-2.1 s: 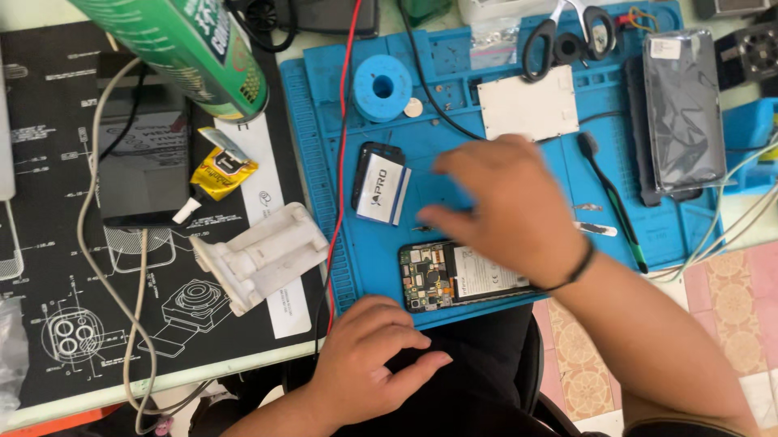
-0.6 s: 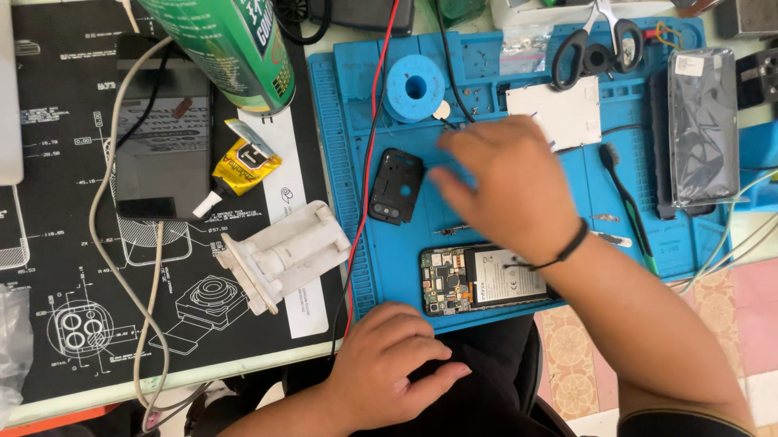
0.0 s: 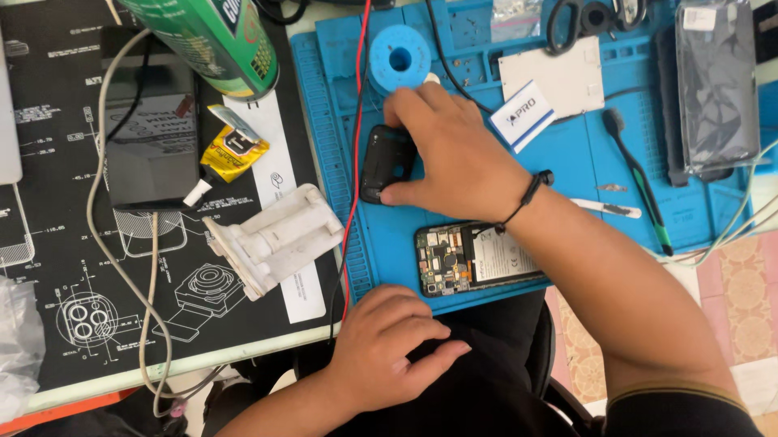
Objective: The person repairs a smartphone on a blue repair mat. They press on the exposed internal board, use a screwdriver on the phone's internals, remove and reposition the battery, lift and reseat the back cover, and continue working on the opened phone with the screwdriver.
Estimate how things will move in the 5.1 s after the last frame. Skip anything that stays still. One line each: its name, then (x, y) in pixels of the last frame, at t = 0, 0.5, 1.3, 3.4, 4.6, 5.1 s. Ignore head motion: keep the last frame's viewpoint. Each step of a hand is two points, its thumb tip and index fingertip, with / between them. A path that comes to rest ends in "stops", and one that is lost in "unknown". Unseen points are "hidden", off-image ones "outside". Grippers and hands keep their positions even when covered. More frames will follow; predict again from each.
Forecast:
black plastic motherboard cover: (387, 164) (461, 250) (451, 265) (432, 259) hidden hidden
left hand: (459, 350)/(438, 336) (446, 343)/(422, 333) (433, 301)/(422, 280) (403, 285)/(390, 251) unknown
right hand: (389, 195)/(394, 129) (462, 234)/(444, 210) (437, 251)/(427, 228) (449, 284)/(441, 243) (612, 376)/(621, 363) (634, 418)/(616, 410)

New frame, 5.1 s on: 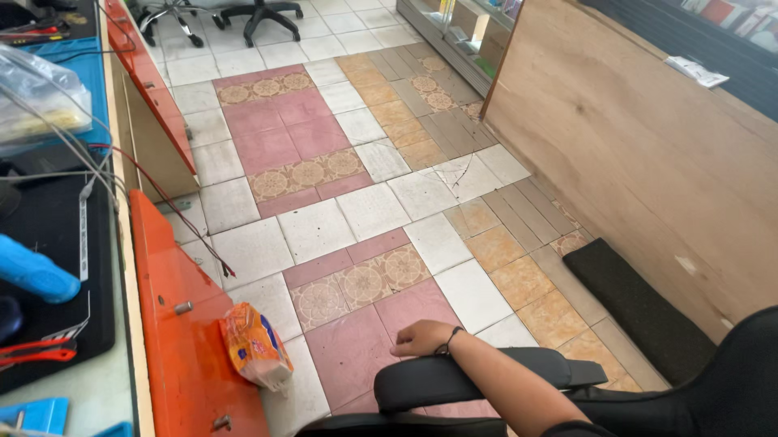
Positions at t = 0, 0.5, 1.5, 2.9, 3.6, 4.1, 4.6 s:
right hand: (381, 355)/(388, 349) (385, 349)/(394, 346) outside (52, 397)/(34, 402) outside outside outside

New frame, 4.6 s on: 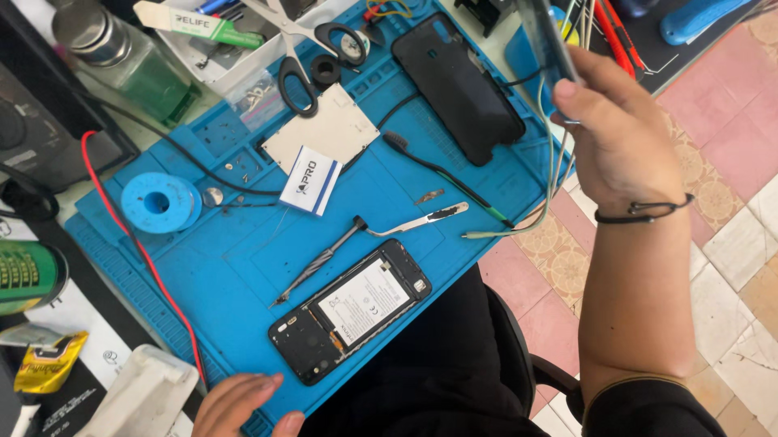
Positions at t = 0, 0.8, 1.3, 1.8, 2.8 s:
phone screen in plastic sleeve: (547, 51) (429, 130) stops
grey precision screwdriver: (321, 260) (321, 260) (321, 260) (311, 261) (349, 316)
left hand: (297, 404)/(267, 384) (353, 392)/(299, 346) (351, 391)/(261, 338) (315, 416)/(255, 357) (297, 372)/(272, 359)
right hand: (560, 94)/(550, 49) (416, 267)/(406, 218) (335, 338)/(305, 299) (333, 245)/(322, 237) (372, 312)/(353, 294)

